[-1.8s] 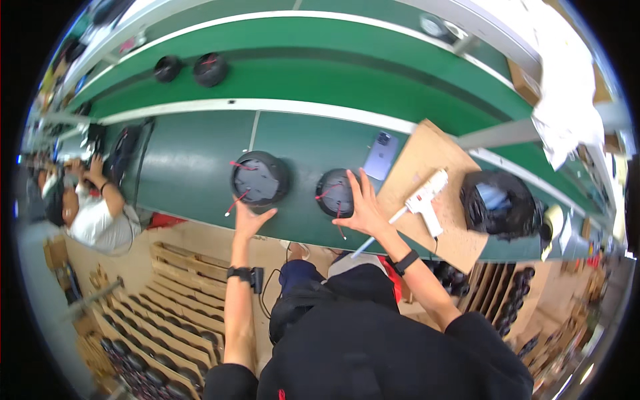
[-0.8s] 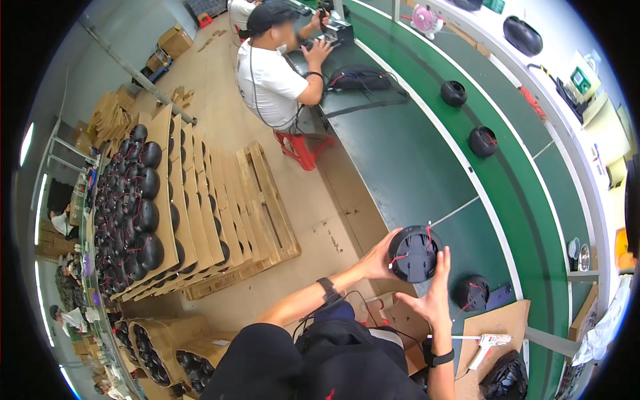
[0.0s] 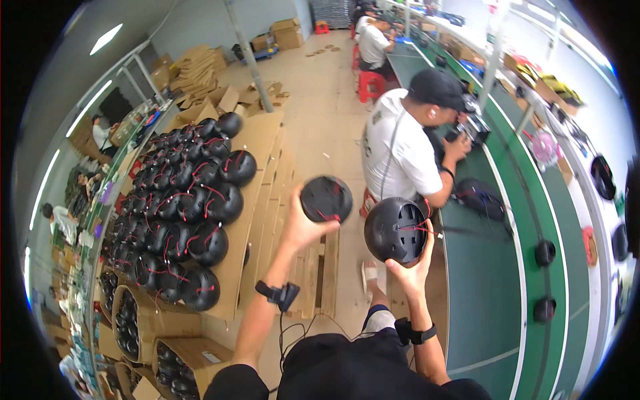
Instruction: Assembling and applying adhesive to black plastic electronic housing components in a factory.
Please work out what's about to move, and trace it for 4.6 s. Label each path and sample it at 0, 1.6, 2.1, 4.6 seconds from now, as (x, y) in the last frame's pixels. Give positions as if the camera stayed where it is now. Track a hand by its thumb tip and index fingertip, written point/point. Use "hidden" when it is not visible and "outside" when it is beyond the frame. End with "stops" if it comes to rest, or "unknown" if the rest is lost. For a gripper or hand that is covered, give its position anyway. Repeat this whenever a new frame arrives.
flattened printed cardboard box: hidden outside outside (70, 294)
left hand: (337, 224)/(302, 183) outside outside unknown
right hand: (384, 260)/(428, 218) (331, 310)/(333, 305) (260, 371)/(264, 369) (121, 345)/(121, 322)

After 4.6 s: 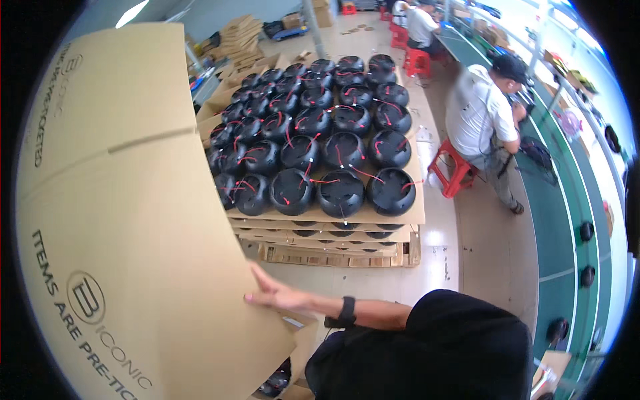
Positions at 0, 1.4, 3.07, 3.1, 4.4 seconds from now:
black round housing with wires: (557, 330) (557, 330) (500, 293) (486, 293) (143, 162)
flattened printed cardboard box: (135, 230) (335, 150) (328, 138) (328, 138) (291, 145)
right hand: (245, 296)/(237, 263) (424, 168)/(423, 156) (489, 320)/(512, 283) (473, 322)/(495, 278) (233, 214)/(235, 190)

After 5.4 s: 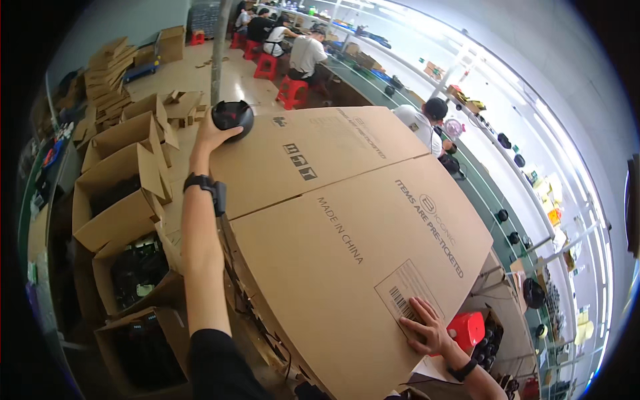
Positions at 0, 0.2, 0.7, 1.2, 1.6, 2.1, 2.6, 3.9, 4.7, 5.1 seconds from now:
white hot glue gun: (515, 273) (515, 273) (515, 273) (515, 273) (515, 273) (515, 273) (515, 273) (514, 246) (508, 241) (509, 242)
black round housing with wires: (232, 120) (217, 126) (366, 150) hidden hidden hidden hidden hidden hidden hidden
flattened printed cardboard box: (345, 220) (329, 223) (358, 214) (358, 214) (358, 214) hidden hidden hidden hidden hidden
left hand: (235, 130)/(214, 105) (204, 139)/(181, 112) (217, 264)/(221, 256) (356, 308)/(351, 304) (401, 296)/(396, 297) (493, 242)/(493, 241) (511, 245)/(517, 236) (500, 238)/(500, 237) stops
right hand: (407, 343)/(399, 321) (398, 346)/(388, 326) (402, 348)/(395, 335) (445, 313)/(442, 320) (468, 304)/(464, 305) (508, 293)/(514, 290) (511, 287)/(515, 282) (515, 256)/(513, 259) (510, 252)/(510, 252) (511, 253)/(511, 253)

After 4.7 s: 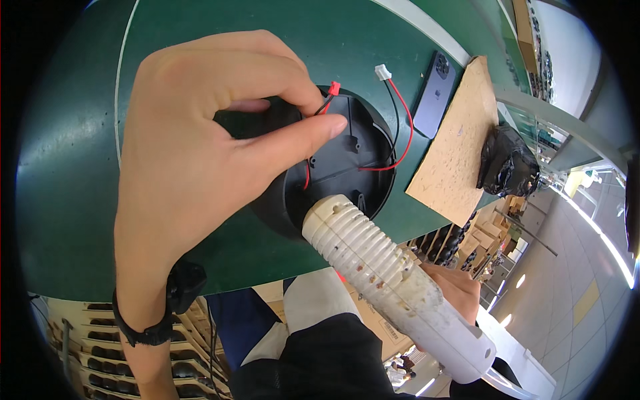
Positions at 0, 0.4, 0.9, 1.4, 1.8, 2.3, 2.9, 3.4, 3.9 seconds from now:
white hot glue gun: (398, 285) (415, 279) (436, 275) (406, 284) (404, 280) (408, 280) (424, 295) (468, 266) (457, 252)
black round housing with wires: (325, 163) (331, 156) (300, 177) (308, 186) (317, 186) (310, 186) (288, 183) (129, 99) (87, 84)
left hand: (315, 120)/(301, 108) (255, 201)/(242, 173) (283, 270)/(217, 151) (267, 170)/(283, 143) (273, 195)/(290, 160) (266, 269)/(262, 240) (245, 282)/(228, 105) unknown
right hand: (402, 312)/(410, 289) (410, 314)/(416, 294) (419, 304)/(424, 281) (396, 305)/(403, 282) (391, 301)/(400, 281) (398, 300)/(407, 283) (410, 325)/(414, 298) (417, 300)/(407, 274) (425, 279)/(418, 259)

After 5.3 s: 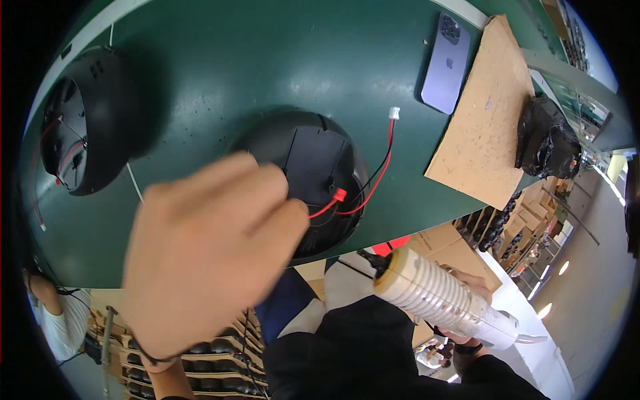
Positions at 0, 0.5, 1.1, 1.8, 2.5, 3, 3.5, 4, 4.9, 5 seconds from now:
white hot glue gun: (445, 298) (367, 294) (366, 291) (369, 290) (387, 310) (388, 304) (398, 305) (405, 317) (472, 262) (469, 251)
black round housing with wires: (300, 185) (285, 193) (295, 189) (289, 188) (290, 209) (291, 217) (285, 215) (288, 215) (283, 112) (270, 88)
left hand: (258, 229)/(267, 208) (264, 189)/(242, 183) (262, 190)/(260, 170) (230, 273)/(234, 260) (266, 309)/(164, 223) (259, 232)/(252, 197) (210, 242)/(187, 182) (222, 272)/(184, 206) (308, 182)/(201, 89) (295, 164)/(180, 72)
right hand: (429, 341)/(428, 294) (381, 305)/(384, 284) (382, 295)/(388, 281) (388, 298)/(395, 285) (403, 314)/(408, 298) (398, 308)/(407, 295) (407, 309)/(415, 295) (407, 322)/(416, 306) (446, 300)/(454, 258) (447, 290)/(452, 250)

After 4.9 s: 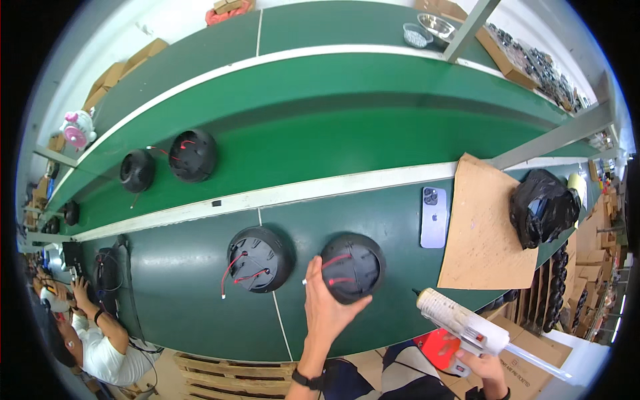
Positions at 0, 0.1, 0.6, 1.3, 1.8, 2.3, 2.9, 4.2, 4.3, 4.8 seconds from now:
white hot glue gun: (463, 323) (460, 318) (472, 238) (488, 238) stops
black round housing with wires: (259, 259) (259, 259) (250, 253) (290, 367) outside outside hidden hidden hidden hidden
black round housing with wires: (352, 267) (345, 256) (333, 250) (344, 239) (332, 279) outside hidden hidden hidden hidden
left hand: (366, 299)/(317, 258) (359, 290)/(308, 249) (273, 277)/(228, 227) (317, 376)/(261, 368) outside outside unknown
right hand: (454, 352)/(455, 327) (455, 347)/(454, 323) (478, 263)/(485, 246) (355, 266)/(342, 211) (338, 299)/(335, 248) unknown

